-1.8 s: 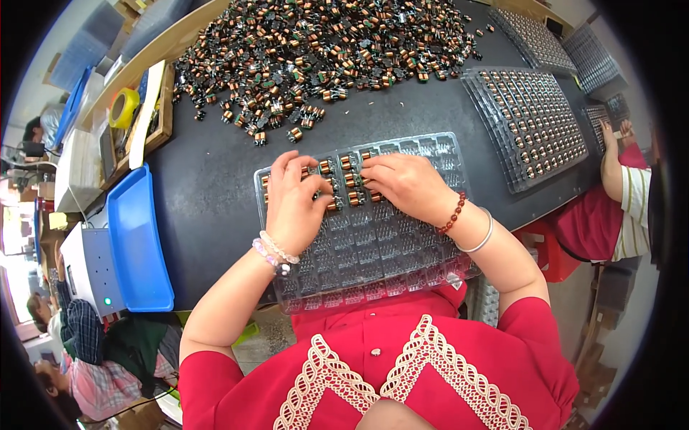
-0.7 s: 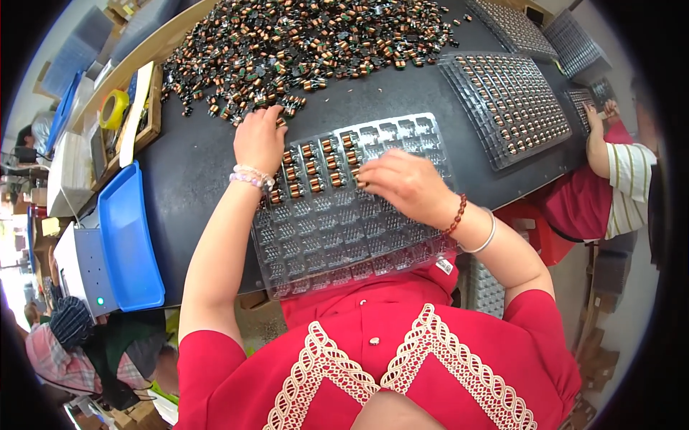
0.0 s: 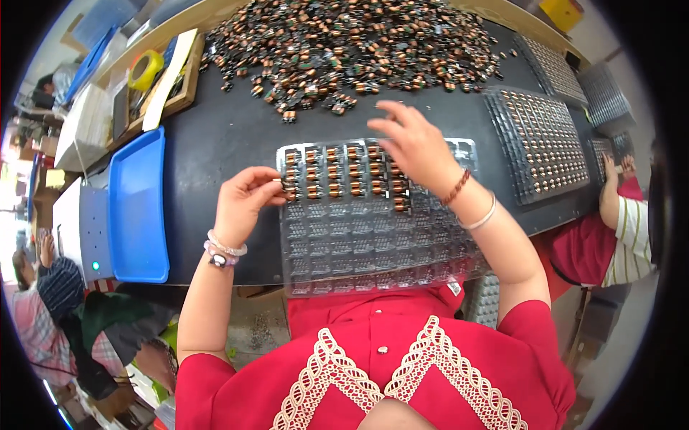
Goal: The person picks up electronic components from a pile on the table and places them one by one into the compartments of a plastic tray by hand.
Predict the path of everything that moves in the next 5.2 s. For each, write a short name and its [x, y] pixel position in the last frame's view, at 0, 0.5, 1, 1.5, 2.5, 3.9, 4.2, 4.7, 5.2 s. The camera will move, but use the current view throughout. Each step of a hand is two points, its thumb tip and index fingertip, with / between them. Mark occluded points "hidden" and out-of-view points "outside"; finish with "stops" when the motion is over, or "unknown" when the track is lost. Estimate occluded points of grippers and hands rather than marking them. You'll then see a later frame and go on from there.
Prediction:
copper coil component: [285, 191] [301, 214] [300, 211] [298, 220] hidden hidden hidden hidden hidden
handful of copper coil components: [321, 99] [321, 99] [321, 99] [316, 108] [353, 165] [344, 155] stops
left hand: [279, 182]/[281, 176] [295, 213]/[291, 209] [292, 210]/[289, 203] [283, 138]/[270, 95] [335, 176]/[345, 139] [308, 206]/[306, 196] [308, 212]/[307, 203] [319, 192]/[321, 170] [322, 205]/[323, 194]
right hand: [383, 143]/[374, 127] [364, 115]/[360, 101] [364, 119]/[360, 102] [357, 131]/[351, 104] [378, 160]/[372, 144] [393, 174]/[397, 166] [393, 172]/[399, 166] [398, 188]/[395, 175] [383, 212]/[383, 198]

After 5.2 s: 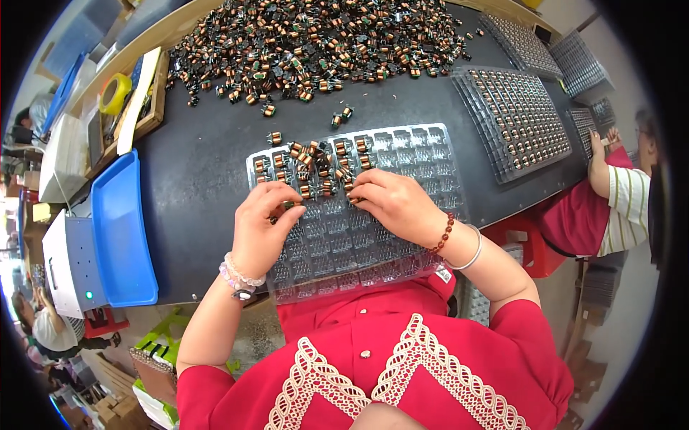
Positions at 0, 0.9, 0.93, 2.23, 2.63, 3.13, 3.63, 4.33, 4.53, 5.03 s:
left hand: [295, 209]/[295, 198] [307, 221]/[306, 215] [307, 221]/[306, 215] [324, 212]/[325, 206] [304, 165]/[306, 147] [291, 180]/[285, 172] [257, 212]/[255, 202] [307, 177]/[302, 155] [300, 180]/[303, 156] [287, 237]/[286, 229]
right hand: [359, 209]/[356, 195] [357, 213]/[361, 203] [357, 214]/[360, 204] [367, 183]/[367, 175] [376, 191]/[371, 180] [381, 224]/[380, 216] [353, 184]/[338, 172] [351, 188]/[346, 176] [355, 187]/[347, 175] [363, 192]/[352, 181]

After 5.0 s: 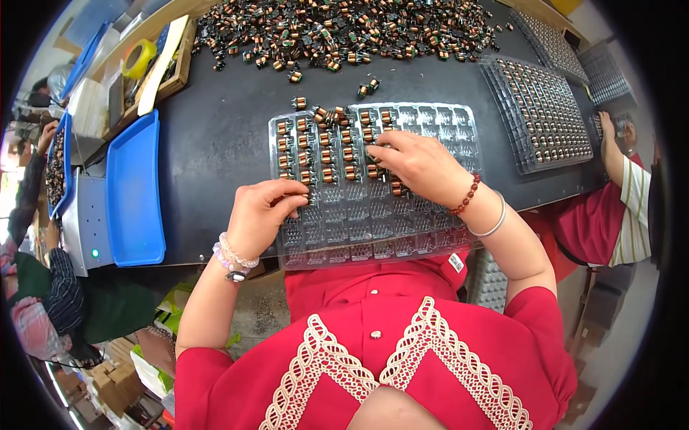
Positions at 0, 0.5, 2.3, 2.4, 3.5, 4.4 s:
left hand: [304, 202]/[304, 193] [304, 183]/[304, 171] [330, 131]/[331, 116] [330, 129]/[332, 113] [346, 200]/[346, 188] [345, 200]/[345, 194]
right hand: [384, 165]/[375, 152] [385, 166]/[378, 155] [356, 126]/[350, 111] [360, 132]/[354, 115] [380, 190]/[382, 183] [389, 190]/[379, 174]

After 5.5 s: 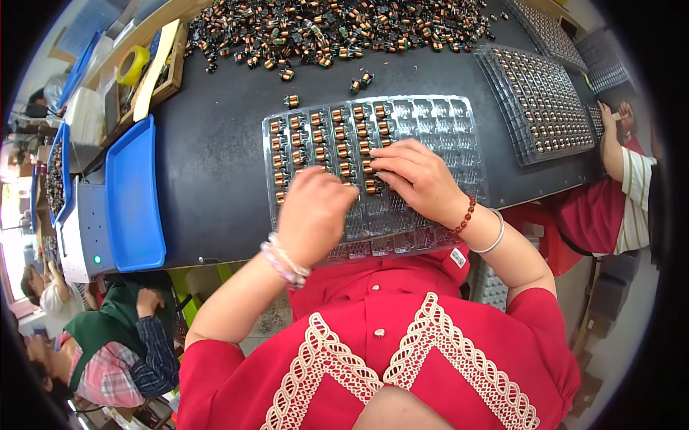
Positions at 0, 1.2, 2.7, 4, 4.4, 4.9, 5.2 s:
copper coil component: [292, 102] [290, 95] [279, 115] [289, 202] hidden hidden hidden
left hand: [337, 197]/[344, 182] [272, 101]/[295, 86] [278, 114]/[274, 107] [288, 186]/[287, 181] [353, 154]/[356, 134] [316, 160]/[325, 152] [308, 172]/[308, 155]
right hand: [387, 176]/[378, 162] [391, 157]/[386, 146] [401, 201]/[404, 191] [381, 154]/[363, 142] [397, 163]/[380, 149] [375, 197]/[375, 187] [377, 195]/[378, 184]

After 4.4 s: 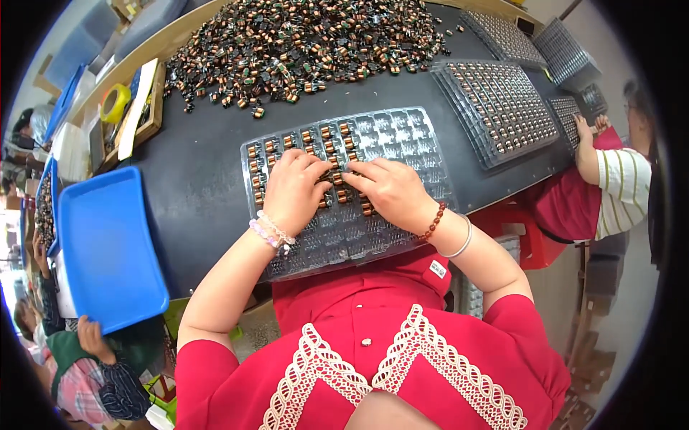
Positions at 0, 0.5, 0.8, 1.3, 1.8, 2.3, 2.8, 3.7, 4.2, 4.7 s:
handful of copper coil components: hidden hidden hidden hidden [289, 83] [289, 83] [289, 83] [276, 94] [287, 99] [307, 151]
left hand: [326, 181]/[327, 163] [293, 190]/[300, 182] [286, 202]/[284, 186] [279, 198]/[278, 187] [270, 194]/[268, 185] [258, 210]/[257, 202] [285, 226]/[282, 222] [266, 118]/[252, 81] [292, 112]/[282, 81] [295, 170]/[294, 128]
right hand: [368, 186]/[350, 175] [350, 219]/[349, 210] [351, 218]/[351, 207] [366, 224]/[355, 211] [342, 178]/[338, 161] [326, 95]/[316, 78] [330, 107]/[326, 97] [305, 114]/[292, 75] [299, 111]/[280, 81] [328, 163]/[309, 141]

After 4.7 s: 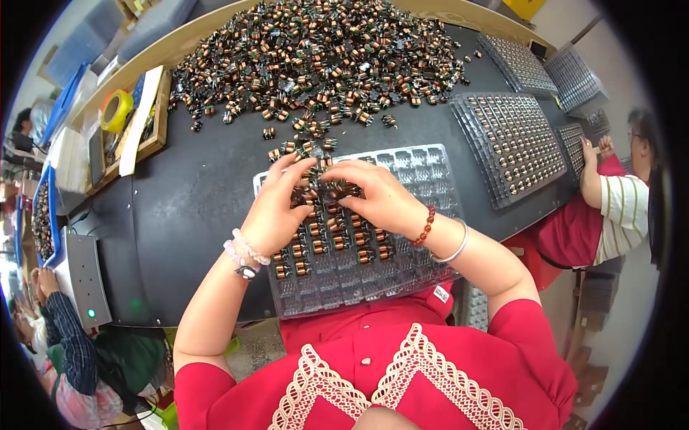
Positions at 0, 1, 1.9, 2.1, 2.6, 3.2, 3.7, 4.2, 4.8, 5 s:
left hand: [309, 206]/[309, 162] [285, 193]/[282, 163] [304, 245]/[301, 238] [316, 260]/[314, 248] [308, 233]/[305, 224] [295, 215]/[298, 211] [281, 232]/[281, 223] [275, 277]/[271, 267] [294, 243]/[292, 234] [308, 203]/[305, 189]
right hand: [343, 201]/[324, 177] [361, 218]/[355, 207] [347, 242]/[337, 232] [349, 243]/[337, 234] [370, 235]/[372, 229] [380, 231]/[377, 223] [354, 268]/[347, 258] [363, 245]/[354, 236] [366, 226]/[361, 217] [369, 228]/[368, 220]

